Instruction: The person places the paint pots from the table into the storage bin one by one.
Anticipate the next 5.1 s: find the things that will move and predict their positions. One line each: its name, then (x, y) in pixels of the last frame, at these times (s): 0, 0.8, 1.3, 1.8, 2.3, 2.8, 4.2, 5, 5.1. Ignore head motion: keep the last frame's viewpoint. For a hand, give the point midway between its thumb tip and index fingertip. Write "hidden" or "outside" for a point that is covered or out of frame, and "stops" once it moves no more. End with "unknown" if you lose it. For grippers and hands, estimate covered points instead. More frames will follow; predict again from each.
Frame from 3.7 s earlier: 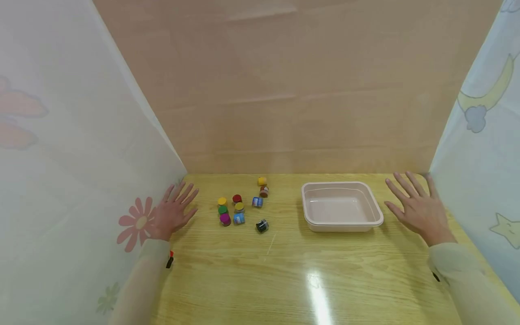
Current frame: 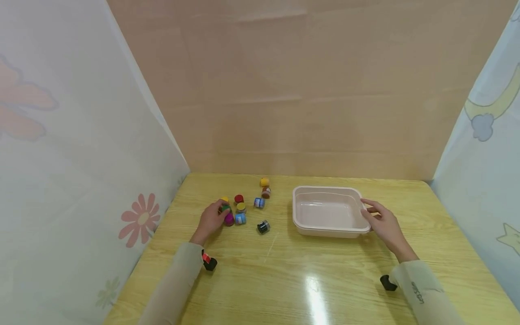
green-lidded paint pot: (225, 209) (227, 205) (231, 203) (239, 202) (243, 202) (246, 204) (252, 207) (278, 202) (282, 201)
left hand: (231, 209) (231, 204) (235, 202) (242, 201) (244, 202) (247, 203) (259, 207) (284, 202) (287, 202)

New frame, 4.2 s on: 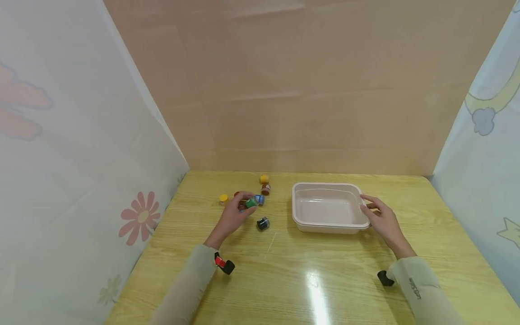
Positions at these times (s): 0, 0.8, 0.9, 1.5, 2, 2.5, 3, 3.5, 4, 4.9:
green-lidded paint pot: (251, 204) (278, 199) (281, 198) (296, 195) (307, 193) (318, 190) (321, 189) (325, 190) (326, 195) (321, 201)
pale pink plastic storage bin: (330, 207) (330, 207) (330, 207) (330, 207) (323, 207) (315, 207) (311, 207) stops
left hand: (258, 204) (284, 199) (287, 199) (303, 197) (315, 193) (326, 192) (329, 189) (333, 191) (333, 196) (329, 204)
right hand: (368, 201) (368, 201) (368, 201) (367, 201) (359, 201) (353, 201) (347, 201) stops

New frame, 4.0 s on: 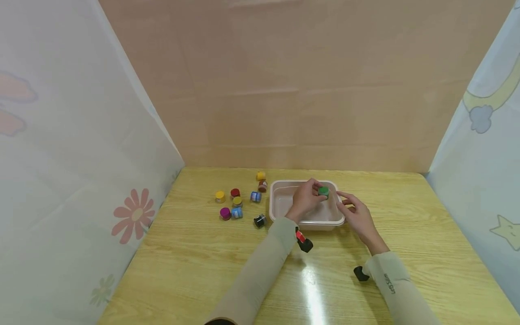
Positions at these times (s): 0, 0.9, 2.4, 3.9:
left hand: (330, 194) (327, 201) (325, 200) (240, 190)

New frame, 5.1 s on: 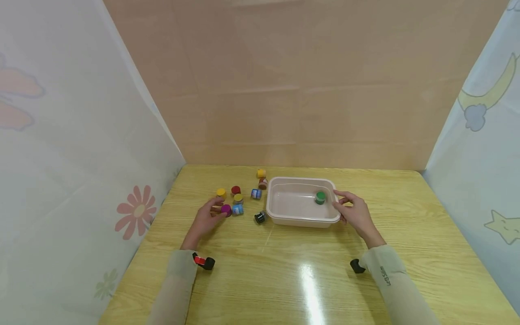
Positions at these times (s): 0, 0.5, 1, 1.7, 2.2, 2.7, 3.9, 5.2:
purple-lidded paint pot: (226, 210) (226, 210) (226, 209) (226, 204) (233, 202) (235, 203) (262, 198) (291, 194)
left hand: (227, 208) (230, 210) (230, 210) (230, 204) (236, 201) (241, 203) (269, 198) (297, 193)

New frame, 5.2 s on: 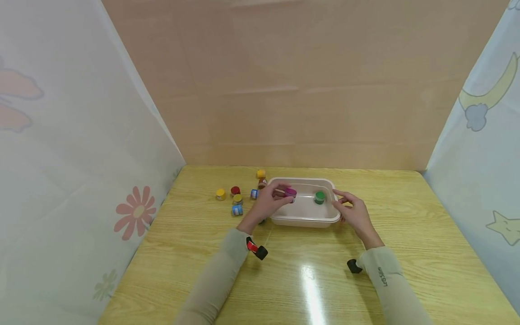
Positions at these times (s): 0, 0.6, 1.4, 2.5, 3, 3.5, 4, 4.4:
purple-lidded paint pot: (290, 194) (301, 193) (316, 196) (320, 202) stops
left hand: (297, 193) (311, 197) (325, 199) (329, 206) stops

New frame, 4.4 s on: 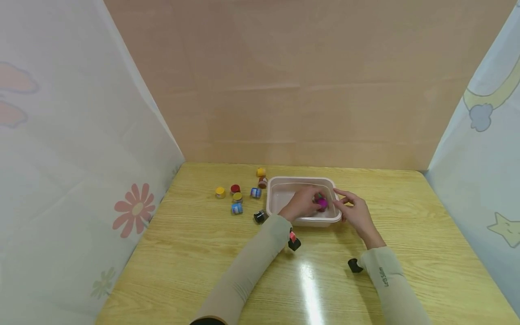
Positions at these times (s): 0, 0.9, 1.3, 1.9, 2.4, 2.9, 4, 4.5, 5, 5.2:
blue paint pot: (256, 192) (256, 192) (256, 192) (256, 192) (257, 193) (259, 191) (265, 180) (277, 180) (292, 184) (301, 189)
left hand: (330, 205) (303, 185) (271, 183) (264, 191) (264, 194) (266, 192) (272, 181) (283, 181) (299, 184) (308, 189)

